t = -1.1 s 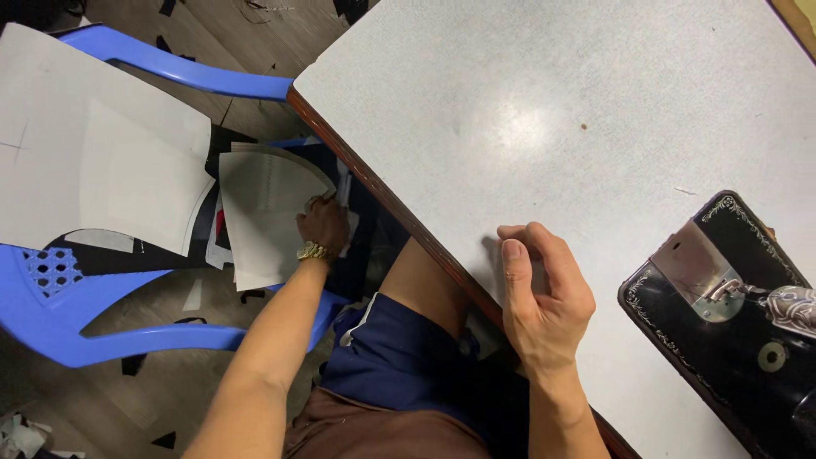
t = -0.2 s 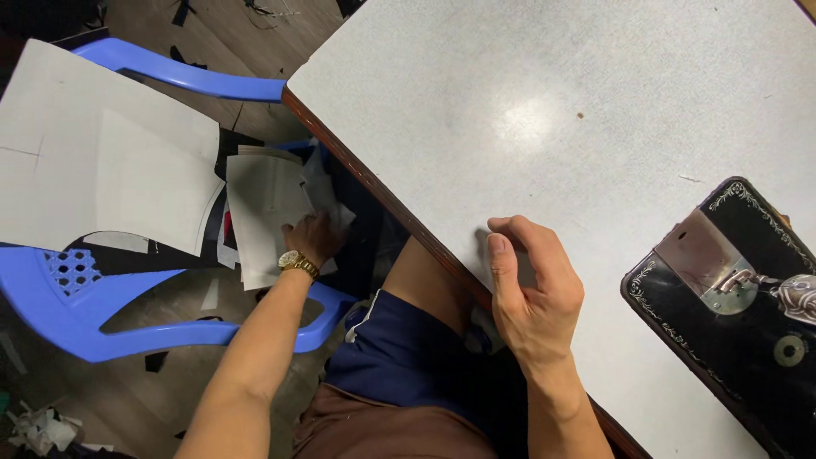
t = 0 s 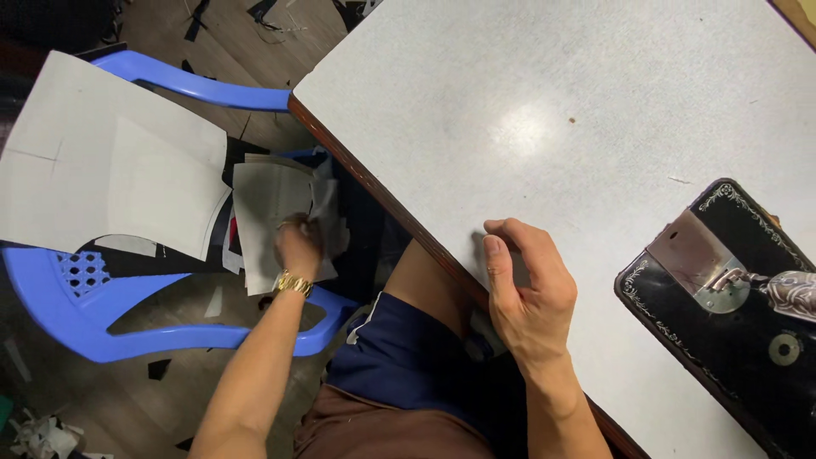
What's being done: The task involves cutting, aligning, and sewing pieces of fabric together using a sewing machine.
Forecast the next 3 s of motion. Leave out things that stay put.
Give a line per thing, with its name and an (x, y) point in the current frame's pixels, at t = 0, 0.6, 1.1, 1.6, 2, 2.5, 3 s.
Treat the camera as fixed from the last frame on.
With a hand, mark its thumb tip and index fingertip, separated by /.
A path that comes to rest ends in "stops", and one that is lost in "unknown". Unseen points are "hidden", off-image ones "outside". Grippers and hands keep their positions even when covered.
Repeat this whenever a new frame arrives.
white fabric piece: (326, 219) (248, 221) (557, 227) (679, 402) (737, 417) (732, 410) (723, 414)
left hand: (312, 225)/(308, 226) (183, 223)/(167, 226) (430, 269)/(435, 192) (687, 342)/(742, 318) (718, 238)/(791, 231) (701, 132)/(753, 95) (587, 5)/outside
right hand: (492, 237)/(495, 222) (492, 243)/(494, 229) (643, 319)/(606, 293) (710, 445)/outside (800, 380)/(811, 387) (746, 333)/(746, 326) (769, 335)/(766, 324)

